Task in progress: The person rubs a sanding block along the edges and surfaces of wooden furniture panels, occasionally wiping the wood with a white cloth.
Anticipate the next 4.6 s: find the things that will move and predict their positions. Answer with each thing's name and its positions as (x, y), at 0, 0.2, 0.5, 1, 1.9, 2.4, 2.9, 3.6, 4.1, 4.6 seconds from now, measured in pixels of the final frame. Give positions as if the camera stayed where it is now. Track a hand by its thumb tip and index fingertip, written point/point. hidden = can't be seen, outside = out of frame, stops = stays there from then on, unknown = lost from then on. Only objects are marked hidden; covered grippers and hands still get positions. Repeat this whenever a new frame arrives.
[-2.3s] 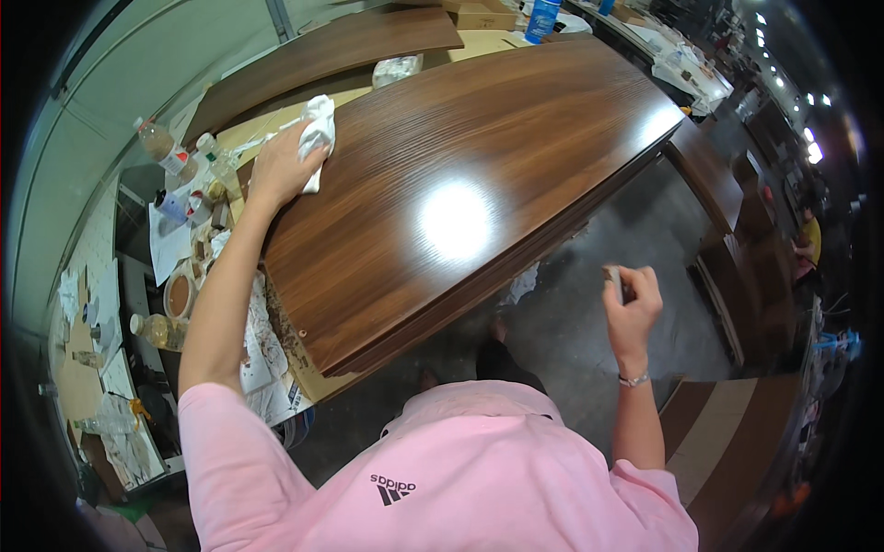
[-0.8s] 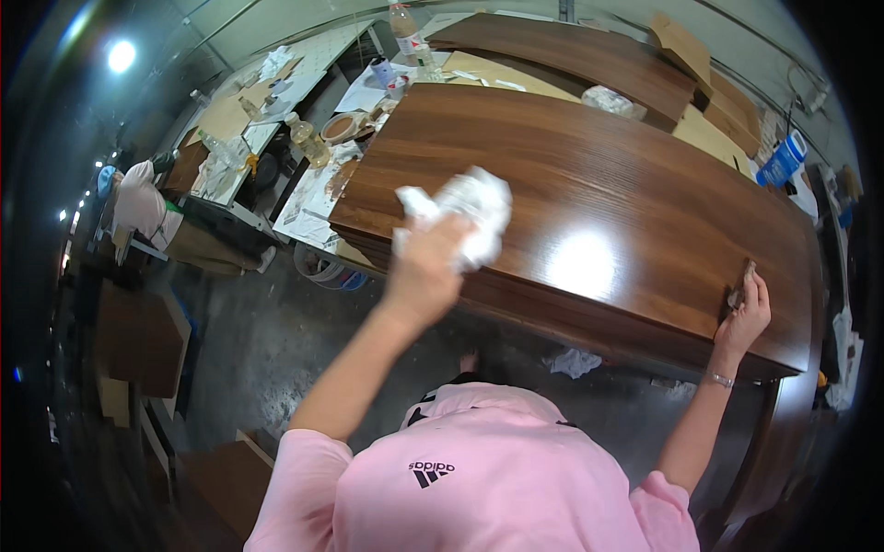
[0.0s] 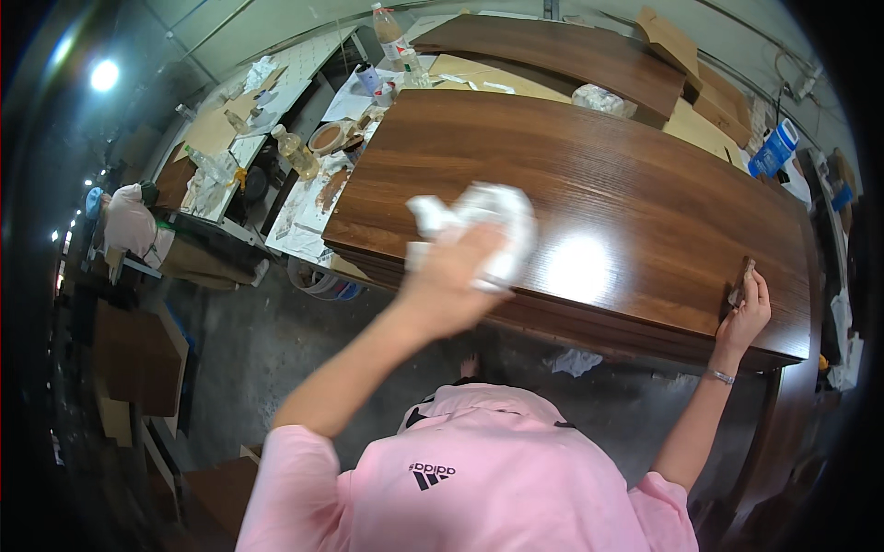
white cloth: (479, 232) (589, 261) (425, 185) (284, 243) (528, 197) (378, 126) (421, 109) (566, 245) (316, 243) (562, 231)
left hand: (501, 293)/(503, 239) (589, 320)/(606, 277) (461, 202)/(446, 160) (311, 232)/(307, 213) (549, 242)/(565, 213) (403, 124)/(399, 113) (454, 113)/(445, 96) (563, 315)/(596, 275) (321, 253)/(321, 225) (589, 278)/(600, 220)

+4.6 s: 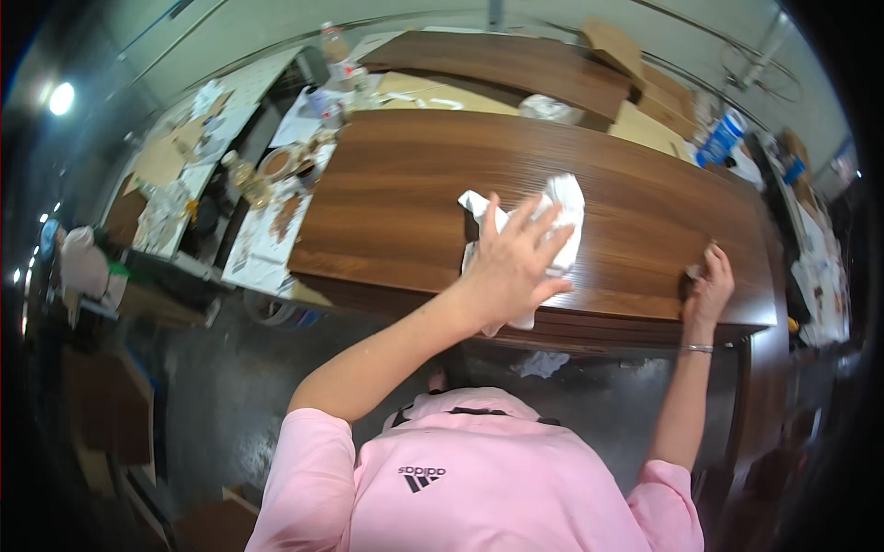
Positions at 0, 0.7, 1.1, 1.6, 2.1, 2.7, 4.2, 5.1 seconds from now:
white cloth: (532, 241) (535, 233) (687, 281) (582, 256) (602, 248) (714, 253) (748, 286) (735, 220)
small brown filler stick: (710, 257) (468, 173) (466, 206) (467, 219) (468, 224) (555, 206) (568, 229) (566, 235)
left hand: (561, 283)/(567, 228) (466, 199)/(468, 188) (459, 228)/(465, 217) (458, 240)/(463, 230) (461, 239)/(464, 234) (556, 228)/(552, 224) (571, 246)/(565, 240) (566, 254)/(561, 243)
right hand: (709, 249)/(710, 241) (474, 273)/(510, 214) (668, 315)/(672, 292) (554, 306)/(561, 272) (566, 280)/(572, 244) (713, 274)/(714, 256) (735, 302)/(739, 282) (734, 205)/(740, 212)

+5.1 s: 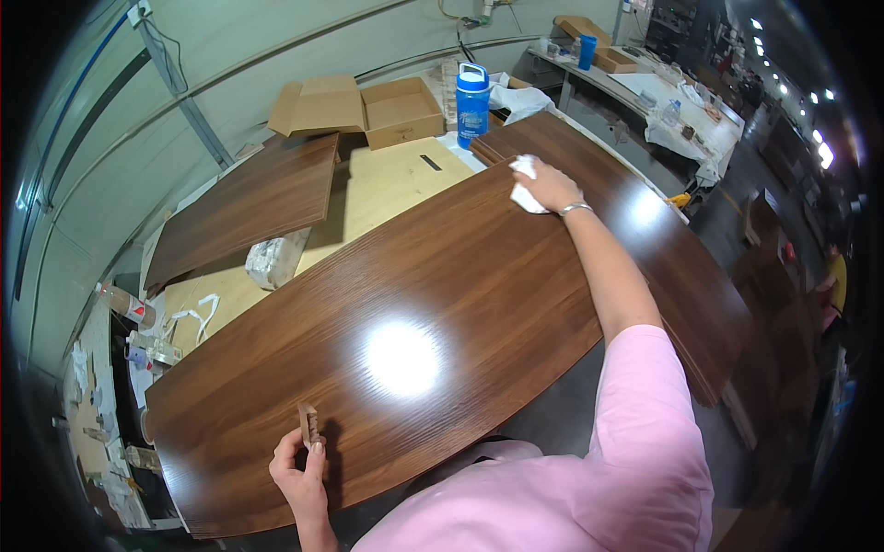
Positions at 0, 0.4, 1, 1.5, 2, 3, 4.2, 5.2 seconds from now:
white cloth: (529, 185) (582, 194) (498, 175) (487, 181) (487, 181) (491, 182) (510, 249) (543, 257)
left hand: (317, 445)/(311, 434) (325, 444)/(317, 432) stops
right hand: (514, 175)/(532, 168) (574, 182)/(588, 186) (472, 194)/(471, 177) (459, 201)/(465, 176) (449, 196)/(460, 173) (460, 199)/(462, 177) (508, 287)/(493, 263) (540, 301)/(524, 266)

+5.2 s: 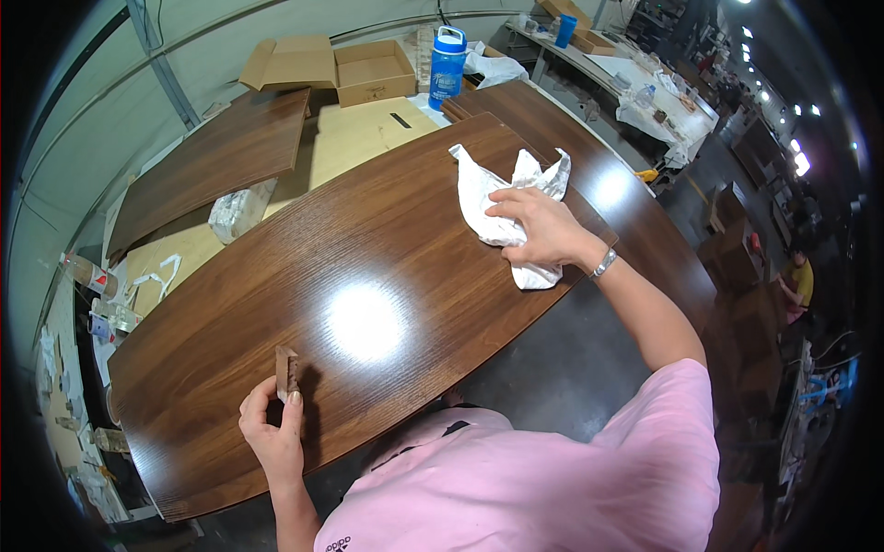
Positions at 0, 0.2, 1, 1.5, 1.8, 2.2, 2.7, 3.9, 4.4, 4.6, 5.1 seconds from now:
white cloth: (514, 207) (509, 209) (371, 299) (271, 347) (178, 412) (212, 365) (400, 177) (282, 219) (295, 303) (209, 364) (344, 390)
small brown filler stick: (286, 373) (288, 373) (137, 491) (160, 477) hidden hidden hidden hidden hidden hidden hidden
glossy dark wooden panel: (359, 301) (359, 301) (359, 301) (359, 301) (359, 301) (359, 301) (359, 301) (359, 301) (353, 341) (334, 358) (371, 326)
left hand: (296, 399)/(282, 384) (296, 397)/(283, 383) (146, 494)/(142, 494) (157, 475)/(149, 474) (125, 441)/(118, 425) (263, 403)/(242, 346) (445, 208)/(444, 166) (280, 213)/(274, 195) (267, 289)/(271, 265) (182, 350)/(186, 330) (351, 424)/(363, 379)
right hand: (510, 250)/(494, 216) (496, 257)/(487, 213) (385, 384)/(377, 306) (311, 415)/(271, 376) (207, 446)/(173, 425) (347, 382)/(336, 342) (549, 389)/(559, 373) (368, 429)/(343, 398) (384, 447)/(359, 428) (396, 439)/(367, 420) (462, 426)/(446, 405)

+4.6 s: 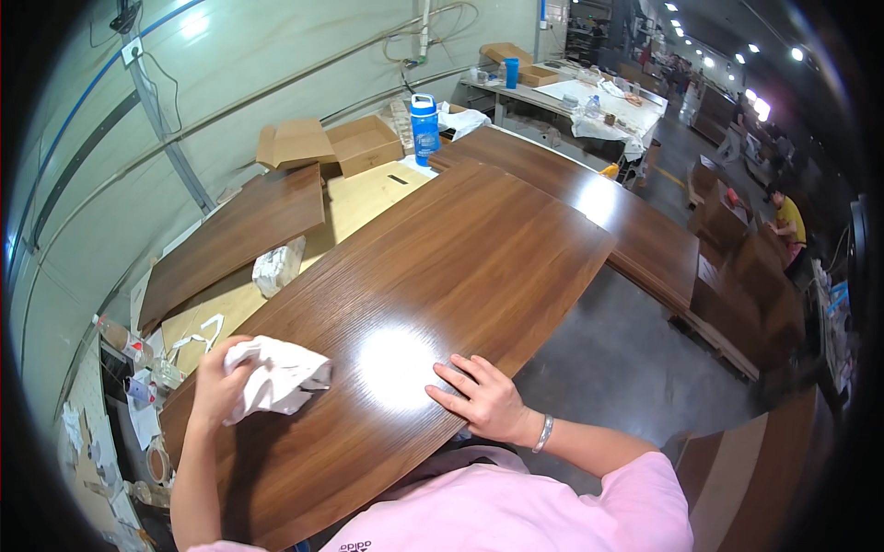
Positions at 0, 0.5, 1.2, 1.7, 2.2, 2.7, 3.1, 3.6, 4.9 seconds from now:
white cloth: (276, 375) (406, 366) (489, 183) (485, 183) (525, 210) (477, 186) (514, 214) (370, 344) (133, 472)
glossy dark wooden panel: (394, 338) (417, 310) (484, 284) (487, 283) (490, 283) (485, 279) (490, 277) (422, 301) (216, 270)
left hand: (250, 365)/(253, 347) (416, 399)/(420, 352) (496, 181)/(497, 173) (489, 183)/(482, 172) (536, 218)/(535, 204) (482, 181)/(478, 169) (514, 225)/(523, 208) (373, 367)/(379, 337) (98, 447)/(110, 447)
right hand: (457, 405)/(430, 387) (510, 380)/(492, 357) (536, 339)/(530, 317) (543, 338)/(529, 324) (541, 338)/(528, 322) (537, 336)/(526, 320) (544, 332)/(534, 318) (506, 379)/(484, 363) (303, 86)/(344, 67)

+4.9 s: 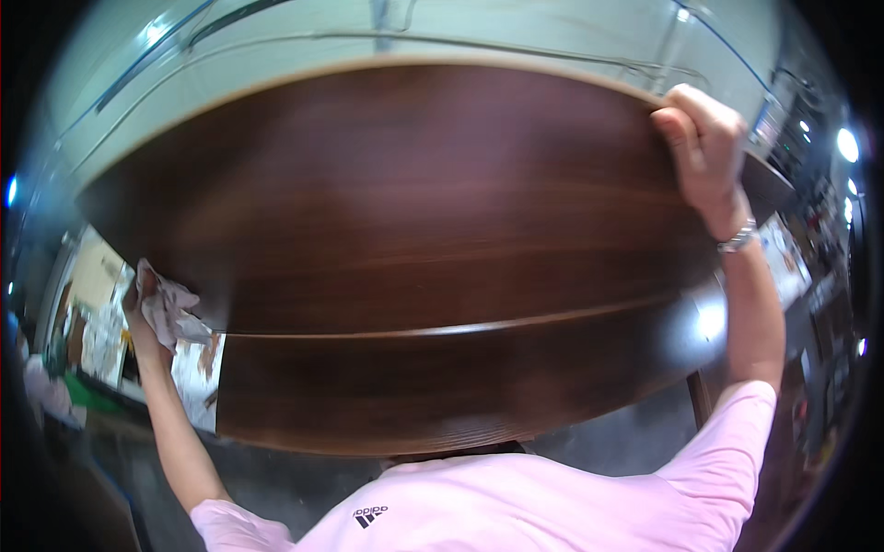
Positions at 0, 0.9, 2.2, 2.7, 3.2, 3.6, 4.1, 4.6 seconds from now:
white cloth: (168, 306) (189, 358) (212, 399) (239, 352) (353, 326) (367, 300) (366, 308) (364, 307)
glossy dark wooden panel: (421, 200) (410, 305) (484, 339) (448, 332) (360, 335) stops
gray-brown sanding block: hidden hidden hidden hidden (240, 310) (240, 310) (229, 434) (242, 347)
left hand: (145, 264)/(159, 269) (168, 336)/(178, 347) (202, 385)/(198, 381) (243, 364)/(236, 342) (178, 333)/(173, 323) (275, 325)/(266, 311) (226, 464)/(222, 430) (238, 367)/(231, 323)
right hand: (643, 109)/(671, 116) (491, 199)/(520, 202) (681, 277)/(691, 290) (689, 270)/(693, 265) (371, 388)/(354, 334) (377, 335)/(376, 313) (374, 341)/(373, 316) (369, 344)/(370, 321)

